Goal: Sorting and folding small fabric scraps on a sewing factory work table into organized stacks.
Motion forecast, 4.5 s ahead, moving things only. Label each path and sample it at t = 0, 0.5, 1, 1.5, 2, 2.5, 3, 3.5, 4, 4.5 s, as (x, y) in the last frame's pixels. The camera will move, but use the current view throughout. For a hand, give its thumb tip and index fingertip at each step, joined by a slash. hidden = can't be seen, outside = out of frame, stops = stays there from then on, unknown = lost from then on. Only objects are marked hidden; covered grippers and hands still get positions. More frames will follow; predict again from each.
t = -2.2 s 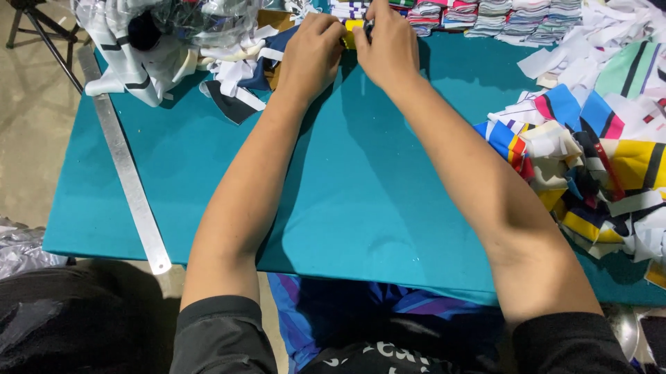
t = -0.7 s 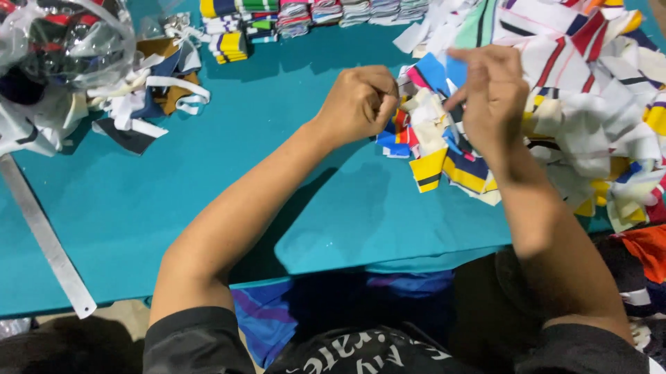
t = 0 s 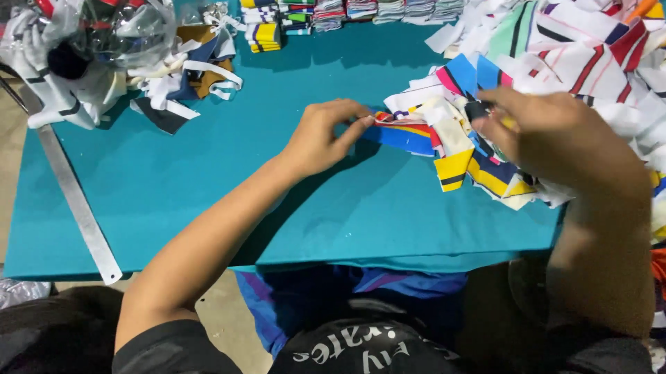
blue fabric strip with red and yellow stripes: (401, 135) (352, 145) (349, 147) (349, 153) (347, 150) (351, 150) (353, 151) (342, 156) (342, 156) (339, 146)
red-handled thread snips: (497, 116) (462, 149) stops
left hand: (370, 123)/(373, 121) (310, 99)/(306, 119) (305, 131)/(324, 113) (318, 132)/(331, 125) (324, 129)/(333, 119) (339, 138)/(343, 127) (345, 149)/(342, 134) (350, 124)/(349, 88) (319, 65)/(322, 64) (330, 127)/(333, 132)
right hand: (480, 127)/(485, 95) (390, 125)/(398, 92) (375, 122)/(367, 122) (363, 118)/(344, 92) (367, 138)/(343, 123) (386, 153)/(361, 143) (376, 146)/(376, 124) (365, 109)/(357, 91) (365, 115)/(354, 99) (346, 130)/(336, 97)

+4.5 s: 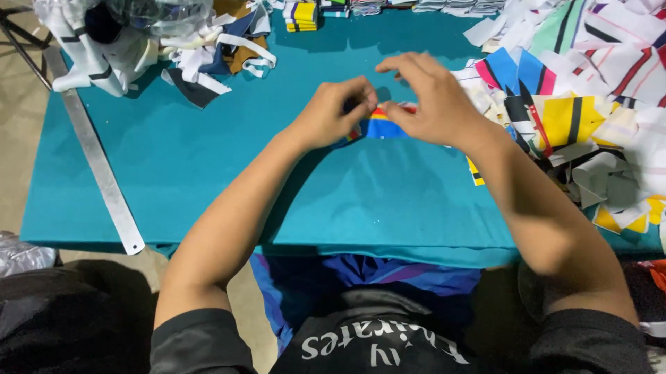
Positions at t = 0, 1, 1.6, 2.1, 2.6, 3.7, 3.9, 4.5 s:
blue fabric strip with red and yellow stripes: (380, 124) (368, 100) (369, 118) (397, 83) (382, 82) (394, 65) (415, 66) (338, 65)
left hand: (368, 105)/(372, 109) (346, 73)/(346, 85) (372, 97)/(369, 114) (368, 102)/(358, 111) (339, 72)/(336, 68) (334, 102)/(353, 94) (351, 111)/(362, 114) (327, 64)/(328, 48)
right hand: (387, 108)/(380, 73) (394, 92)/(403, 70) (365, 117)/(361, 102) (441, 54)/(434, 68) (411, 68)/(410, 85) (459, 37)/(443, 53) (502, 25)/(486, 35) (414, 99)/(419, 71)

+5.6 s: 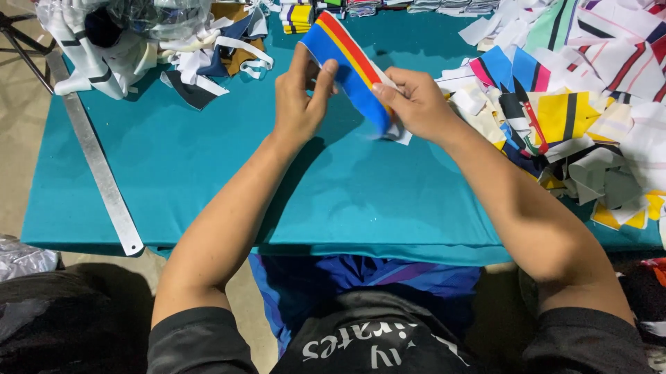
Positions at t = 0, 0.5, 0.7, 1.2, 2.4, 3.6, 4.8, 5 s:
blue fabric strip with red and yellow stripes: (349, 68) (384, 136) (379, 132) (375, 129) (360, 103) (366, 107) (384, 126) (372, 105)
left hand: (333, 70)/(330, 63) (380, 109)/(387, 78) (370, 107)/(356, 115) (368, 107)/(373, 103) (355, 92)/(333, 112) (366, 97)/(363, 96) (373, 115)/(367, 117) (374, 113)/(365, 110)
right hand: (374, 88)/(371, 92) (369, 100)/(379, 119) (368, 107)/(369, 118) (374, 107)/(366, 116) (389, 81)/(387, 87) (376, 90)/(368, 99) (428, 123)/(434, 130) (406, 77)/(404, 75)

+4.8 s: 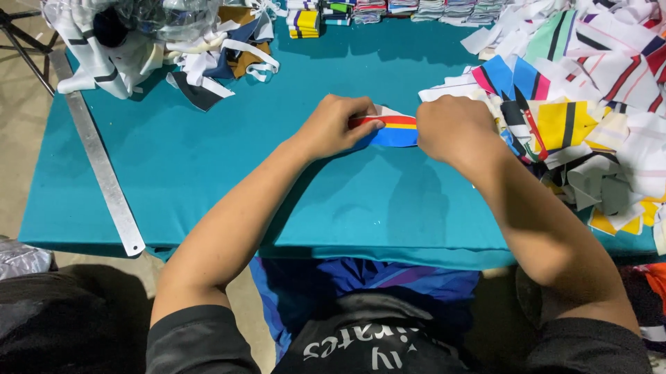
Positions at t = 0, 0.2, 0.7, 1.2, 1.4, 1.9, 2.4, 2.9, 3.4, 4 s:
blue fabric strip with red and yellow stripes: (389, 130) (379, 109) (408, 84) (404, 67) (397, 69) (384, 83) (381, 86) (388, 84) (331, 108) (362, 97)
left hand: (379, 119)/(373, 121) (380, 116)/(371, 114) (372, 106)/(364, 118) (341, 92)/(340, 80) (332, 90)/(329, 75) (331, 99)/(325, 88) (322, 103)/(323, 88) (323, 105)/(321, 101) (326, 92)/(323, 104) (339, 107)/(344, 103)
right hand: (433, 128)/(438, 134) (413, 82)/(411, 80) (466, 37)/(460, 50) (471, 40)/(469, 29) (465, 45)/(462, 31) (451, 60)/(451, 52) (449, 66)/(451, 59) (456, 50)/(453, 50) (338, 86)/(336, 96) (383, 107)/(360, 67)

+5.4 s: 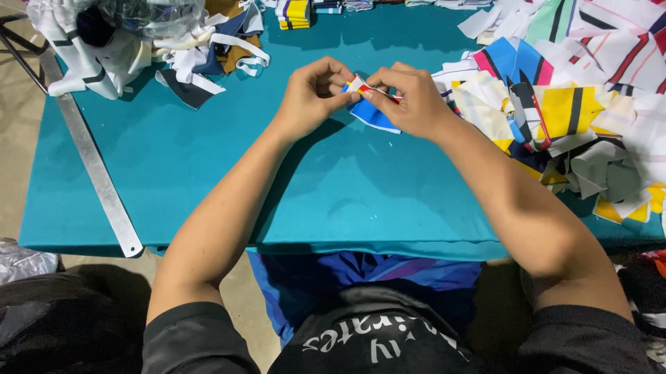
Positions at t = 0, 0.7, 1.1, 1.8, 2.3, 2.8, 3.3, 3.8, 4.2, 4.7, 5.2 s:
blue fabric strip with red and yellow stripes: (371, 106) (370, 103) (373, 92) (375, 93) (374, 97) (371, 102) (370, 98) (363, 105) (371, 106) (372, 105) (382, 101)
left hand: (360, 94)/(355, 83) (353, 89)/(351, 88) (348, 89)/(345, 84) (348, 96)/(340, 93) (348, 98)/(348, 95) (345, 99)/(340, 101) (356, 100)/(364, 84) (359, 102)/(357, 100) (355, 105)/(354, 104) (356, 102)/(364, 95) (359, 118)/(372, 109)
right hand: (365, 94)/(363, 90) (374, 111)/(375, 95) (387, 103)/(387, 82) (412, 88)/(402, 81) (400, 90)/(396, 87) (398, 97)/(382, 81) (394, 85)/(386, 87) (383, 95)/(370, 95) (400, 90)/(382, 94) (395, 83)/(385, 92) (405, 71)/(398, 62)

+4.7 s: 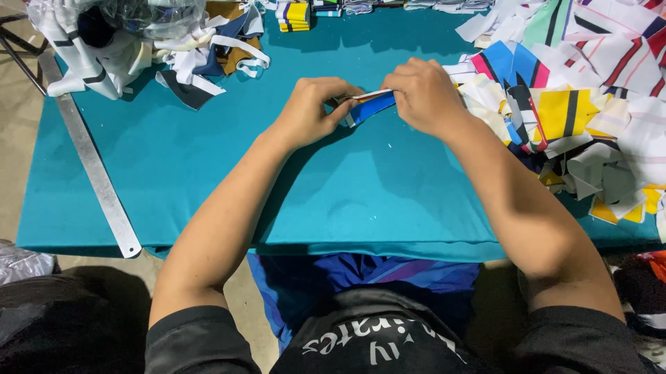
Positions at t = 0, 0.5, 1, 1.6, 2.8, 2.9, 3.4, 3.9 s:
blue fabric strip with red and yellow stripes: (371, 106) (382, 102) (367, 110) (363, 118) (368, 112) stops
left hand: (356, 102)/(364, 96) (359, 118)/(372, 109) (362, 95)/(368, 115) (363, 112)/(365, 118) (353, 103)/(364, 92) (351, 101)/(363, 89) (364, 109)/(359, 97) (363, 108)/(353, 105)
right hand: (394, 84)/(384, 93) (404, 72)/(398, 63) (376, 87)/(377, 73) (383, 108)/(362, 94) (366, 110)/(367, 105) (366, 109)/(365, 105) (362, 106)/(362, 100) (364, 104)/(367, 104)

